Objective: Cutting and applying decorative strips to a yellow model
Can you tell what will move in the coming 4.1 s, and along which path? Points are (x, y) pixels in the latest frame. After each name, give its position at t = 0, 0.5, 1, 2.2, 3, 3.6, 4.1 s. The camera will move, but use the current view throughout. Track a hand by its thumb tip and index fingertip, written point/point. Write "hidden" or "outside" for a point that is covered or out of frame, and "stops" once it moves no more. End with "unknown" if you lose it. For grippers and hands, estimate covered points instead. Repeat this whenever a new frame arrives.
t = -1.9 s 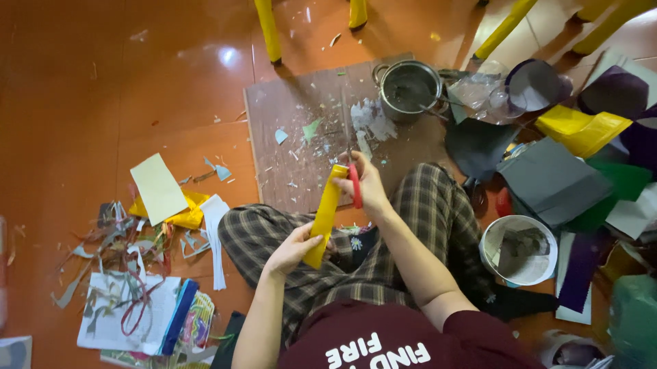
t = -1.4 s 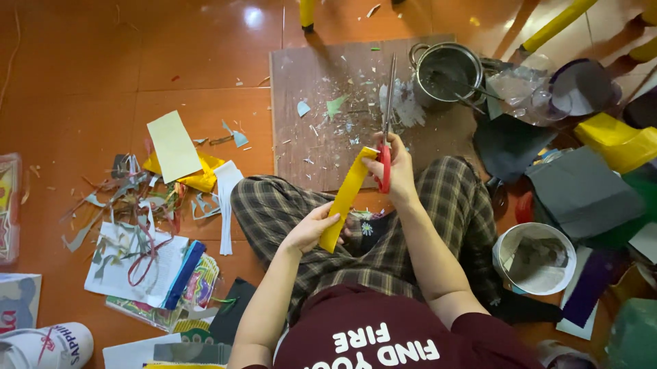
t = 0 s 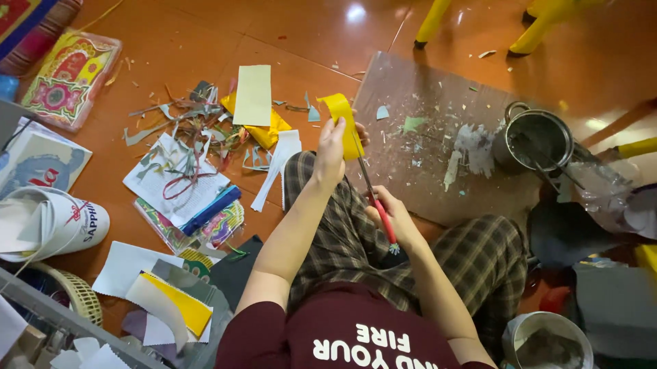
red-handled scissors: (373, 197) (374, 195) (373, 196) (371, 194) (378, 196) (377, 195) (386, 199)
yellow foil strip: (345, 125) (351, 133) (351, 141) (344, 140) (361, 152) (366, 156) (379, 164)
left hand: (340, 116)/(351, 112) (342, 115)/(354, 109) (344, 110)/(347, 105) (336, 105)/(348, 104) (354, 106)/(370, 109) (360, 112)/(358, 127) (381, 133)/(376, 143)

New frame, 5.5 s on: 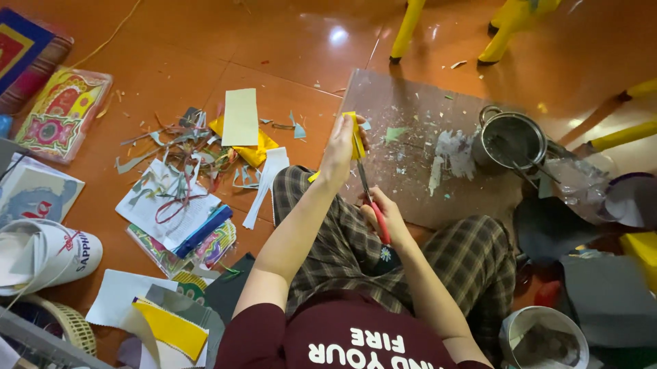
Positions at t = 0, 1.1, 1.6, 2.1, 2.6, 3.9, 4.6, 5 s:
red-handled scissors: (370, 199) (376, 199) (374, 199) (375, 195) (381, 197) (420, 232) (380, 190) (363, 209)
yellow foil strip: (355, 138) (366, 145) (364, 137) (382, 140) (377, 140) (290, 176) (314, 234) (240, 185)
left hand: (344, 113)/(361, 121) (351, 119)/(365, 119) (347, 111)/(356, 113) (352, 117)/(365, 120) (355, 121)/(350, 118) (332, 183)/(334, 177) (341, 247)/(348, 240) (266, 200)/(265, 194)
right hand: (361, 207)/(359, 198) (364, 204)/(366, 202) (361, 208)/(366, 203) (358, 202)/(366, 195) (363, 203)/(370, 193) (422, 244)/(419, 234) (385, 200)/(392, 183) (375, 211)/(376, 208)

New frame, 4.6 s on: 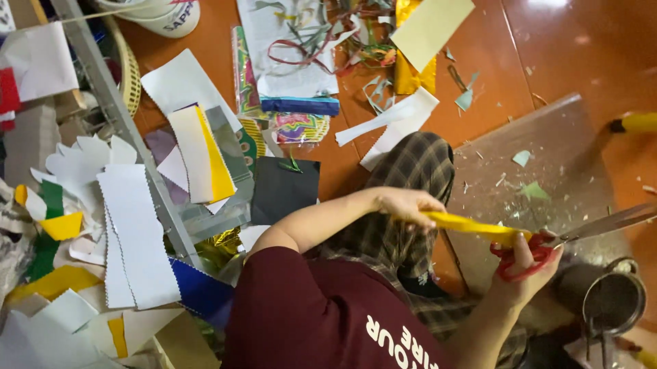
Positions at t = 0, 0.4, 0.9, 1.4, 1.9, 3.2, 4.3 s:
red-handled scissors: (554, 242) (498, 228) (477, 249) (483, 269) (528, 244) (544, 263) (544, 263)
yellow foil strip: (472, 227) (403, 88) (366, 90) (366, 90) (366, 90) hidden hidden
left hand: (431, 227)/(440, 227) (388, 114)/(391, 107) (420, 125)/(424, 147) (411, 214)/(410, 214) (449, 183)/(448, 177) (433, 178)/(431, 170) (438, 156)/(437, 150)
right hand: (523, 240)/(543, 233) (488, 229)/(492, 229) (474, 247)/(478, 248) (464, 266)/(470, 264) (506, 229)/(508, 226) outside outside

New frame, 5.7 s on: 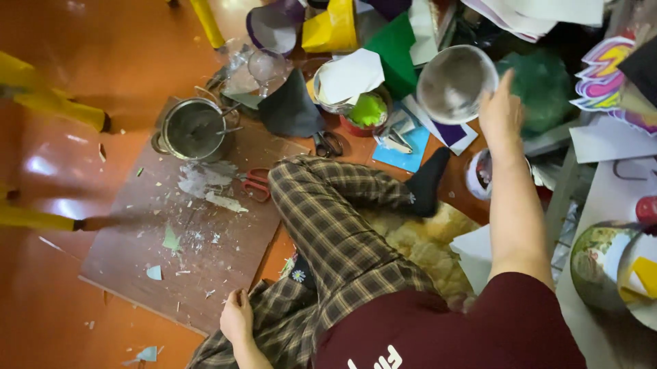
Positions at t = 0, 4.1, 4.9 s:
white plastic tub: (457, 84) (469, 60) (469, 60)
left hand: (244, 292)/(242, 291) (224, 310)/(219, 308) unknown
right hand: (489, 92)/(515, 70) (333, 185)/(335, 170) (326, 174)/(326, 158)

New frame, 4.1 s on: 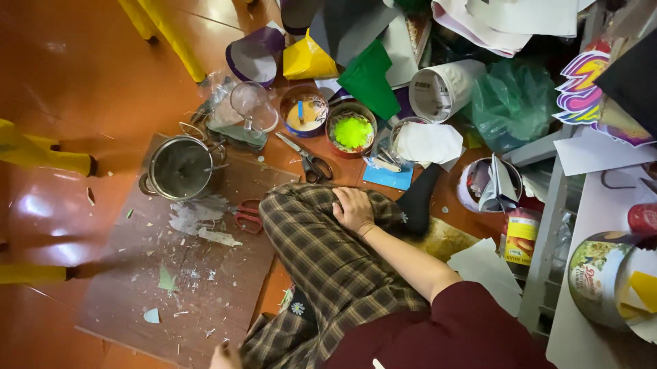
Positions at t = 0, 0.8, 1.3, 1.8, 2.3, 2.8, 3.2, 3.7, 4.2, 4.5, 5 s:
dark gray curved paper piece: (349, 26) (349, 26) (349, 26) (349, 26) (349, 26) outside (269, 9) stops
green paper hat shape: (370, 80) (370, 80) (370, 80) (370, 80) (370, 80) (325, 34) (300, 46) stops
yellow paper hat shape: (308, 59) (308, 59) (308, 59) (308, 59) (308, 59) (291, 34) (267, 35) (267, 35) hidden hidden hidden
large white and purple paper sheet: (398, 51) (398, 51) (398, 51) (398, 51) (398, 51) (398, 51) (398, 51) (365, 44) (357, 49) stops
right hand: (333, 202)/(334, 187) (326, 192)/(325, 176) (324, 191)/(322, 175) (326, 191)/(324, 176) (385, 117)/(406, 102) (335, 83)/(343, 61) (405, 76)/(434, 57) (377, 78)/(388, 60) (418, 89)/(434, 85) (422, 86)/(427, 71) (414, 67)/(415, 70)

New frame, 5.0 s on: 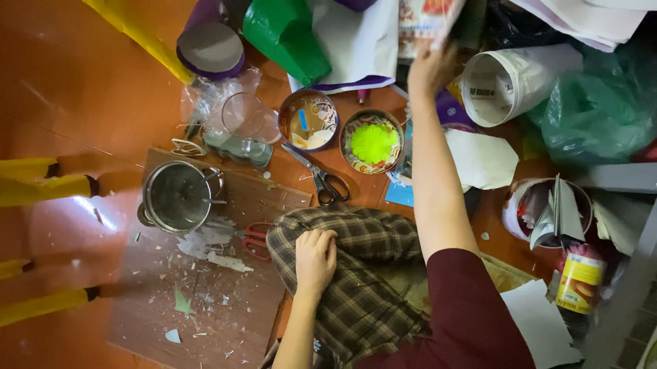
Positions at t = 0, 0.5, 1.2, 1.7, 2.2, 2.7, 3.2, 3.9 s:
red-handled scissors: (244, 236) (244, 236) (244, 236) (244, 236) (244, 236) (244, 236) (244, 236) (275, 216)
printed packet of paper: (429, 23) (403, 13) outside (437, 4) outside outside outside hidden
left hand: (333, 240)/(334, 234) (333, 240)/(334, 234) (332, 240)/(332, 233) (330, 240)/(329, 232) (330, 242)/(329, 234) (331, 243)/(328, 234) (341, 306)/(337, 301) outside
right hand: (426, 40)/(428, 41) (405, 4)/outside outside (446, 30)/(444, 31) (444, 21)/(438, 23) (321, 237)/(313, 245) (292, 248)/(289, 246) (278, 221)/(267, 206)

